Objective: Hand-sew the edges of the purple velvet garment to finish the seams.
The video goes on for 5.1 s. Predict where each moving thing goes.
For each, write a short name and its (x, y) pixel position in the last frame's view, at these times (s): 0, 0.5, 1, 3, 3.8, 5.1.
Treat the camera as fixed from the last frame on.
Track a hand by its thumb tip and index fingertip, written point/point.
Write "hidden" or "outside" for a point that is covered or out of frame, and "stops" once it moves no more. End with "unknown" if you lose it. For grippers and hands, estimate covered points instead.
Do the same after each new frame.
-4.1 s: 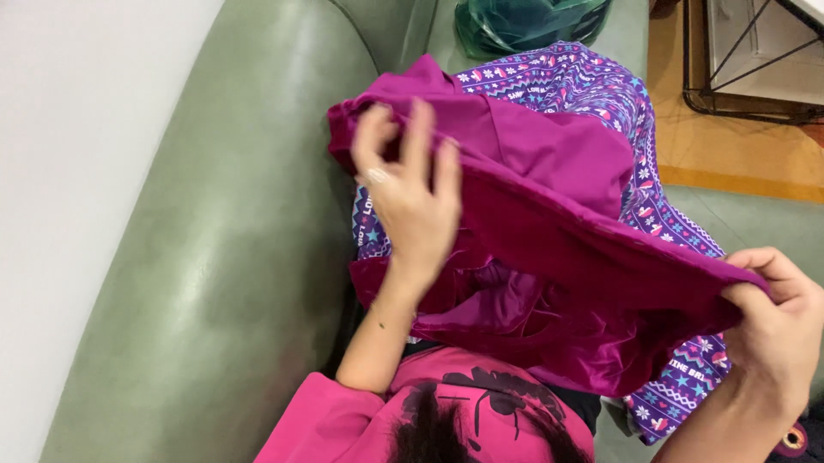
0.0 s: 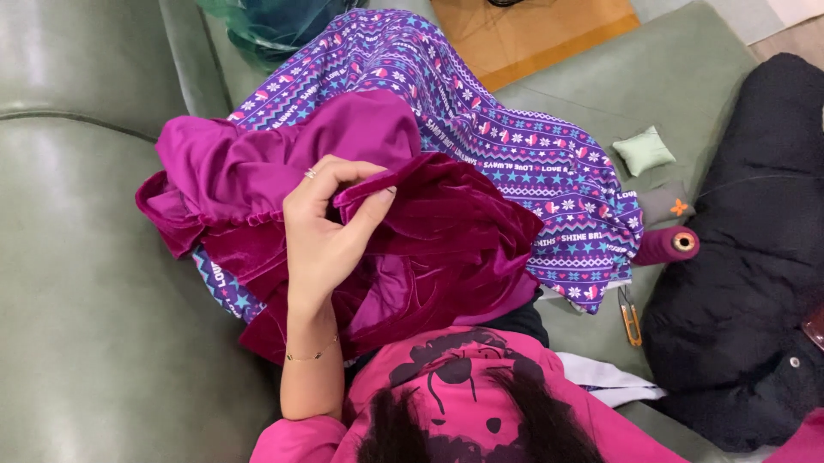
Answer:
purple velvet garment: (354, 225) (349, 223) (350, 226) (361, 206) (315, 234) (309, 249)
left hand: (391, 186)/(384, 175) (425, 192)/(419, 174) (593, 177)/(543, 100) (218, 203)/(226, 172) (225, 197)/(217, 180) (177, 200)/(182, 211)

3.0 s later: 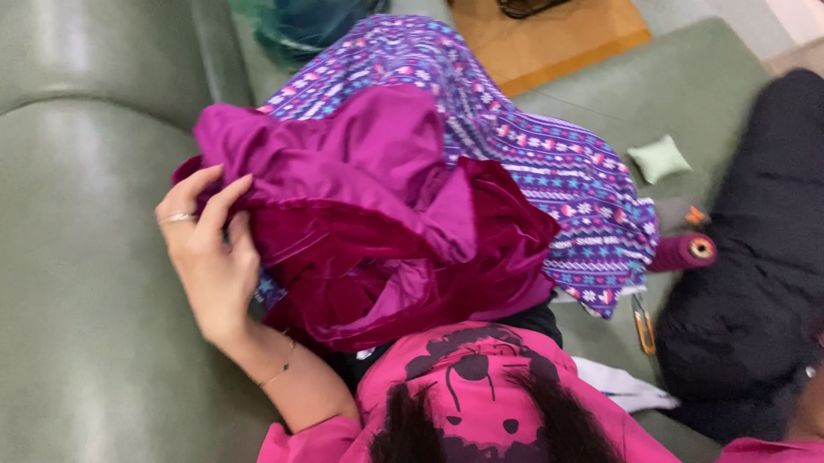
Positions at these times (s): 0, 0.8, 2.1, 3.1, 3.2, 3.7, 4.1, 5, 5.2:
purple velvet garment: (373, 219) (330, 246) (324, 260) (337, 267) (336, 267) (352, 255) (336, 258) (368, 248) (340, 256)
left hand: (235, 213)/(246, 183) (244, 208)/(238, 192) (201, 211)/(205, 221) (242, 242)/(227, 254) (233, 242)/(225, 257) (219, 218)/(204, 238) (391, 245)/(393, 219) (119, 219)/(130, 247) (130, 220)/(135, 246)
right hand: (705, 157)/(704, 128) (327, 197)/(304, 195) (345, 232)/(357, 230) (262, 228)/(296, 231) (276, 219)/(312, 228) (457, 172)/(468, 196) (446, 211)/(459, 228) (517, 192)/(513, 201) (450, 193)/(440, 181)

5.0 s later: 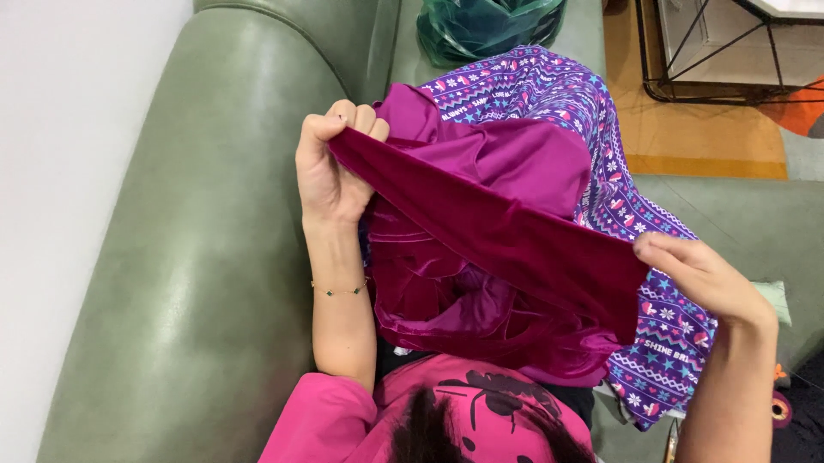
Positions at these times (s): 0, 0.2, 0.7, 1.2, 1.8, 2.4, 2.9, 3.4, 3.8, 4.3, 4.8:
purple velvet garment: (489, 238) (485, 233) (480, 234) (484, 233) (480, 232) (468, 226) (468, 222) (470, 225) (470, 226) (468, 228) (473, 234)
left hand: (344, 118)/(329, 145) (351, 122)/(332, 146) (378, 125)/(335, 146) (386, 116)/(344, 142) (400, 118)/(363, 112) (519, 231)/(519, 217) (498, 233)/(507, 221) (376, 162)/(389, 162) (368, 158)/(374, 161) (453, 189)/(439, 192) (424, 170)/(385, 187)
right hand: (641, 251)/(629, 258) (599, 223)/(592, 208) (521, 218)/(511, 223) (593, 244)/(598, 270) (552, 255)/(549, 225) (529, 242)/(534, 232) (555, 269)/(551, 274) (597, 288)/(587, 301) (598, 292)/(594, 304) (487, 242)/(511, 198) (513, 227)/(492, 237)

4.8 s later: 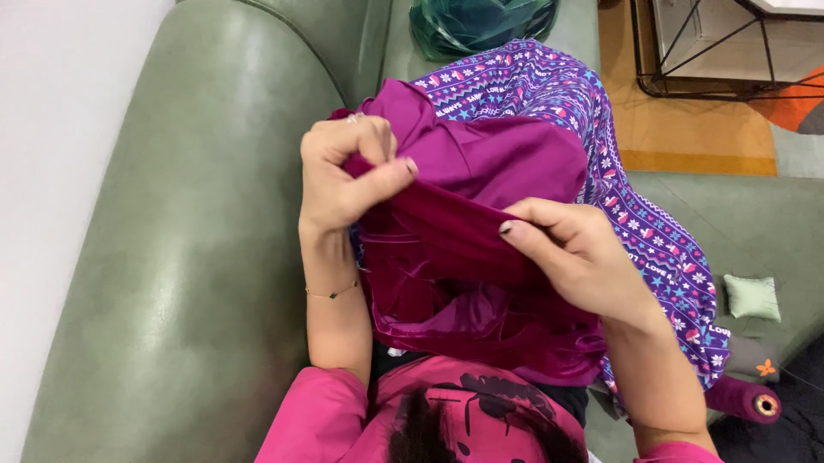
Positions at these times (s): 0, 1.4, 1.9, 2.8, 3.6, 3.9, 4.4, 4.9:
left hand: (420, 166)/(379, 184) (588, 267)/(602, 252) (575, 259)/(561, 262) (384, 157)/(346, 168) (555, 257)/(559, 235) (519, 233)/(482, 242) (334, 143)/(322, 166) (274, 132)/(277, 162)
right hand: (510, 224)/(489, 235) (627, 278)/(625, 302) (589, 265)/(581, 273) (620, 289)/(619, 311) (614, 267)/(616, 294) (614, 291)/(620, 312) (621, 301)/(605, 305) (629, 251)/(620, 248)

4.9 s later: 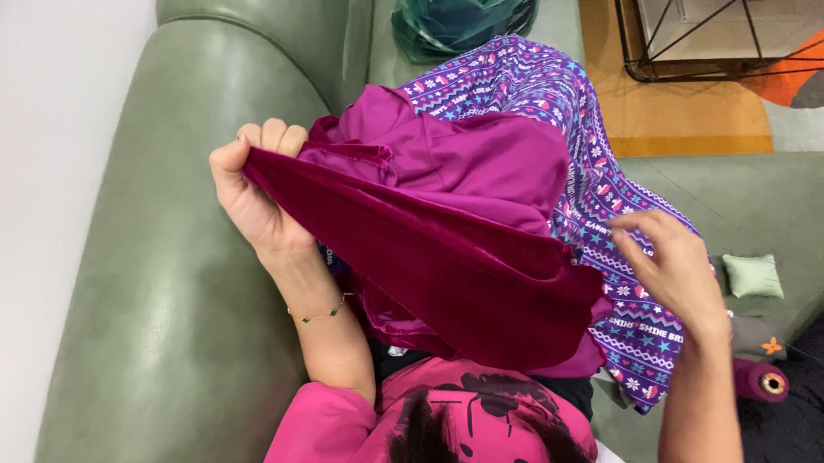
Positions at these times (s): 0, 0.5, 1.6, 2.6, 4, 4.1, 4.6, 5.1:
left hand: (245, 145)/(253, 174) (232, 151)/(236, 178) (591, 272)/(608, 236) (540, 228)/(534, 238) (579, 273)/(587, 253) (576, 274)/(585, 255) (576, 270)/(578, 264) (580, 275)/(578, 268)
right hand: (614, 237)/(605, 234) (459, 234)/(449, 214) (623, 279)/(620, 290) (623, 261)/(619, 283) (599, 276)/(613, 244) (594, 273)/(601, 241) (604, 266)/(607, 246) (619, 263)/(616, 265)

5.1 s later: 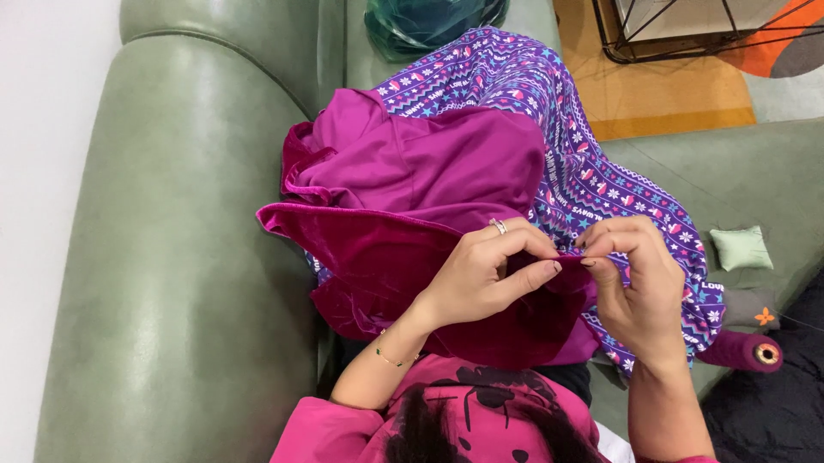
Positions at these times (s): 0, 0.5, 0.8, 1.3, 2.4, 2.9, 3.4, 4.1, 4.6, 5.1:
purple velvet garment: (427, 229) (427, 227) (429, 226) (427, 227) (418, 224) (418, 224) (416, 224) (455, 212) (475, 204) (444, 203)
orange thread snips: hidden hidden hidden hidden (683, 402) (683, 402) (683, 402) (683, 402) (683, 402) (684, 348)
left hand: (553, 269)/(551, 262) (554, 270)/(561, 261) (542, 281)/(557, 265) (546, 266)/(570, 243) (537, 269)/(535, 228) (537, 273)/(534, 232) (540, 277)/(535, 232) (538, 250)/(527, 196) (544, 242)/(537, 197) (535, 245)/(522, 203)
right hand: (591, 253)/(591, 256) (572, 265)/(578, 262) (617, 252)/(620, 262) (621, 260)/(627, 285) (568, 300)/(558, 296) (557, 290)/(565, 304) (562, 284)/(559, 293) (789, 259)/(789, 250) (726, 345)/(730, 346) (682, 377)/(683, 370)

